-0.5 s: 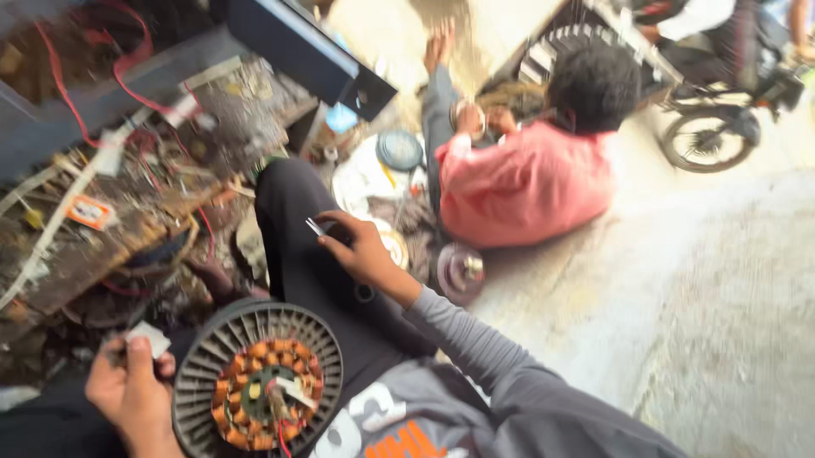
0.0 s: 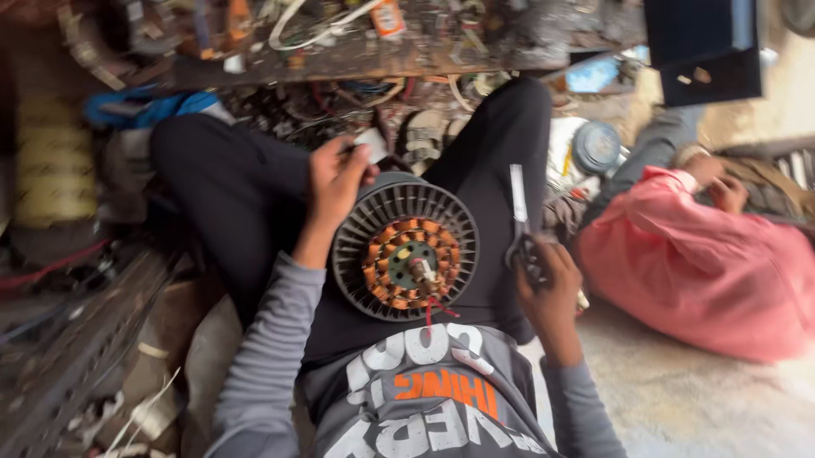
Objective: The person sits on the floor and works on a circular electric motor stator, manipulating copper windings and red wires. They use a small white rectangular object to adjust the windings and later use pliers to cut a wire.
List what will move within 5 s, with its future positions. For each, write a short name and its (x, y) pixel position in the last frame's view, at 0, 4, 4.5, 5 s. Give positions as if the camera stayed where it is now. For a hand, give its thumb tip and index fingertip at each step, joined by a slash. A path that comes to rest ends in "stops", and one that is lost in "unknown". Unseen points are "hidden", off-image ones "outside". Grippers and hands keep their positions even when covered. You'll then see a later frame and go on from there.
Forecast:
grey-handled scissors: (522, 234) (440, 128) (438, 116) (435, 59)
small white insulation paper piece: (371, 145) hidden hidden (414, 31)
right hand: (518, 258)/(528, 237) (422, 143)/(426, 141) (418, 126)/(421, 129) (409, 85)/(419, 88)

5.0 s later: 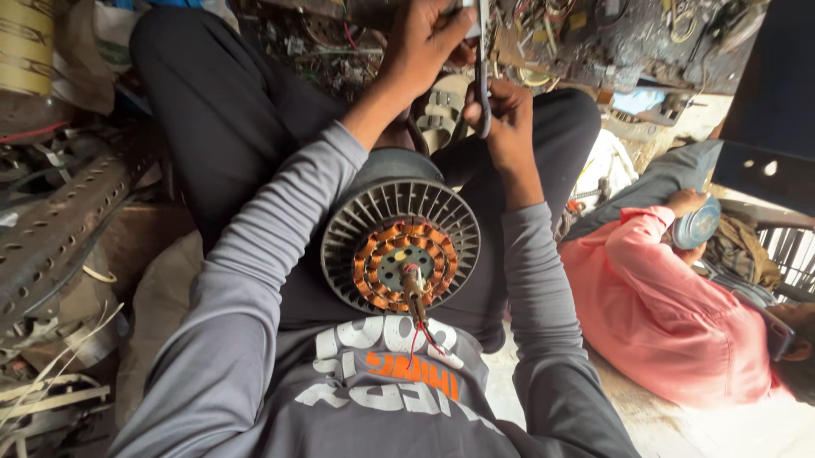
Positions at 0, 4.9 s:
grey-handled scissors: (484, 64) (531, 167)
small white insulation paper piece: (470, 18) (264, 99)
left hand: outside (259, 71)/(269, 81)
right hand: (444, 87)/(454, 87) (511, 158)/(534, 146)

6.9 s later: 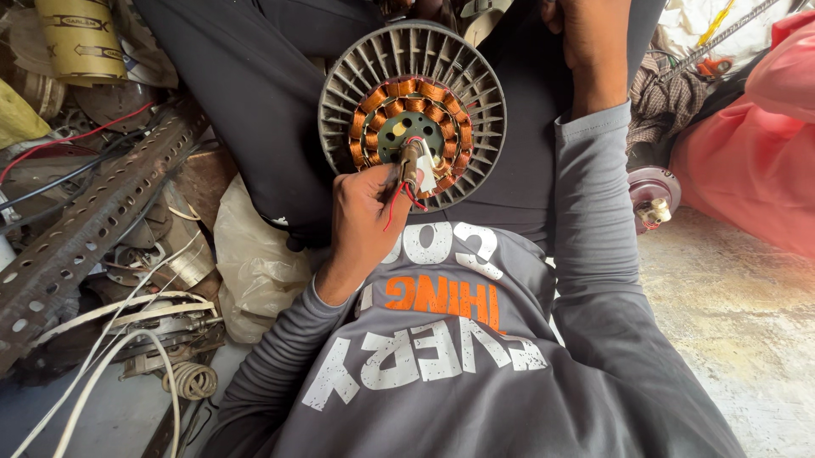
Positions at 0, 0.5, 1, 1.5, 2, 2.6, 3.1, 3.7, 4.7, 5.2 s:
grey-handled scissors: hidden hidden hidden (467, 243) (455, 222) (452, 217) (447, 221) (444, 222) (450, 219) (443, 217)
small white insulation paper piece: (425, 173) (426, 174) (426, 177) (386, 198) (368, 184) (368, 175) (385, 174) (382, 174) stops
left hand: (420, 173)/(404, 194) (420, 172)/(402, 195) (416, 176)/(407, 187) (372, 191)/(375, 209) (350, 184)/(363, 188) (365, 183)/(367, 197) (381, 183)/(389, 199) (376, 184)/(392, 189) (373, 176)/(387, 189) (367, 177)/(382, 194)

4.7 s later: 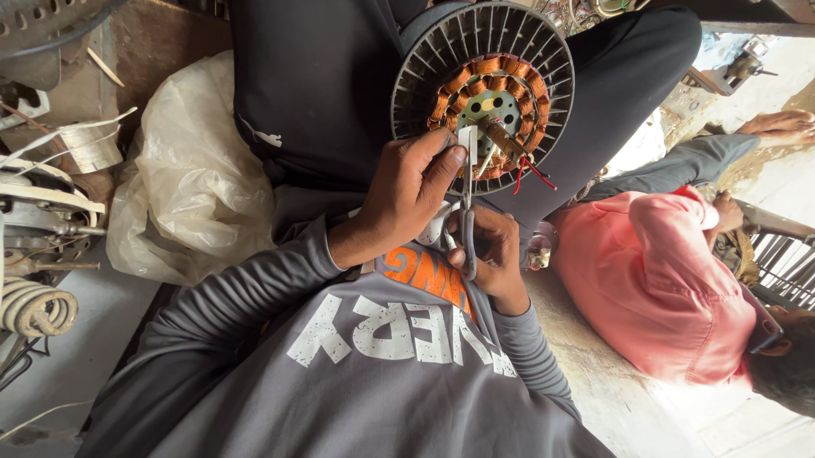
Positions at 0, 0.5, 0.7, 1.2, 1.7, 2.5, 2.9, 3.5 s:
grey-handled scissors: (467, 209) (464, 205) (468, 205) (472, 208) (509, 228) (481, 226) (481, 224) (480, 209)
small white insulation paper piece: (467, 142) (461, 143) (466, 155) (469, 158) (490, 169) (479, 177) (479, 179) (474, 173)
left hand: (462, 145)/(455, 162) (457, 143)/(445, 164) (464, 156)/(449, 176) (469, 164)/(462, 179) (486, 175)/(461, 177) (471, 187)/(467, 193) (470, 186)/(457, 204) (469, 189)/(447, 209)
right hand: (449, 256)/(453, 232) (445, 251)/(455, 237) (449, 254)/(455, 233) (470, 264)/(458, 233) (518, 287)/(500, 254) (470, 273)/(475, 250) (475, 275)/(474, 251) (468, 261)/(467, 240)

